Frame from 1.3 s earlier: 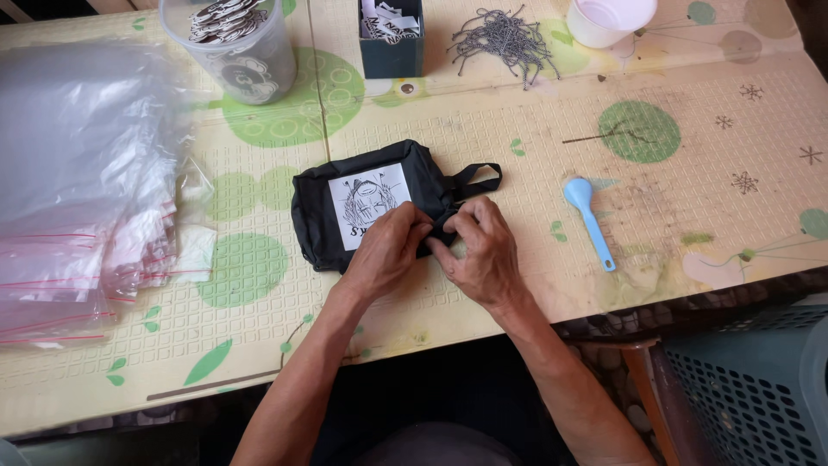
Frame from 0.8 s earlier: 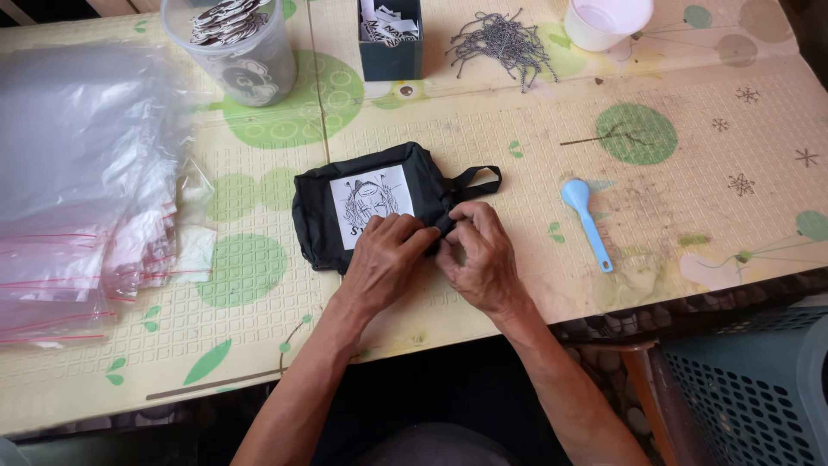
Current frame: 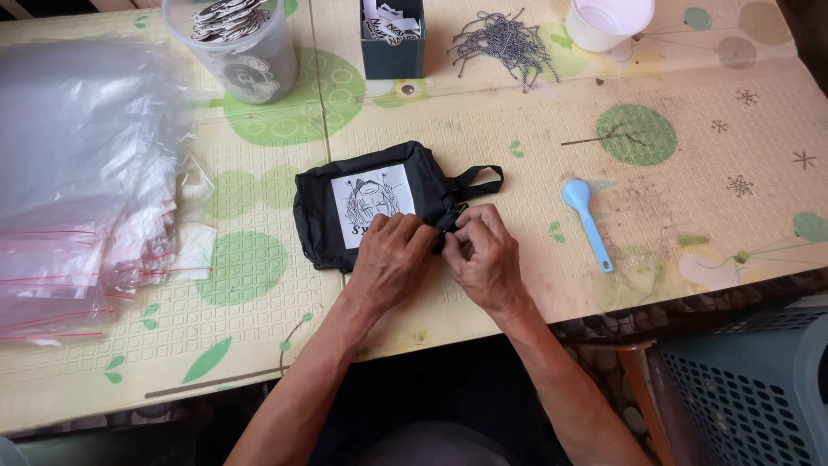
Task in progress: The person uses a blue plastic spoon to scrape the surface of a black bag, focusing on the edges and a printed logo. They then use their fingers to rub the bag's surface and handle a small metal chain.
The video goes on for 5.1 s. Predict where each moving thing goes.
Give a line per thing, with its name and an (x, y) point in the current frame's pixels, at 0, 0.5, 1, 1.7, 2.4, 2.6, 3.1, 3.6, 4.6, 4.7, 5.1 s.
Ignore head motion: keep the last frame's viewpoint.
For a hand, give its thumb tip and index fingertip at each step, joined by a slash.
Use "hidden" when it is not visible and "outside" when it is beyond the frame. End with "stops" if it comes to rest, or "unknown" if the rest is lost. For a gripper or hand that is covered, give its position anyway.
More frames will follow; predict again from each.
small metal ball chain: hidden hidden hidden hidden hidden (537, 8) (426, 81) (388, 111) (383, 111) (381, 110) (382, 119)
left hand: (429, 237)/(425, 240) (415, 241)/(414, 241) (421, 246)/(426, 236) (401, 133)/(387, 158) (384, 108)/(388, 146) (379, 105)/(387, 145) (400, 107)/(385, 91) (375, 101)/(353, 92) (380, 104)/(356, 100) (374, 97)/(355, 96) (375, 106)/(349, 96)
right hand: (451, 233)/(461, 244) (462, 226)/(459, 231) (452, 229)/(453, 228) (540, 75)/(537, 76) (510, 27)/(511, 33) outside (437, 36)/(441, 50) (402, 94)/(405, 105) (385, 111)/(381, 108) (388, 108)/(384, 105) (379, 128)/(384, 107)

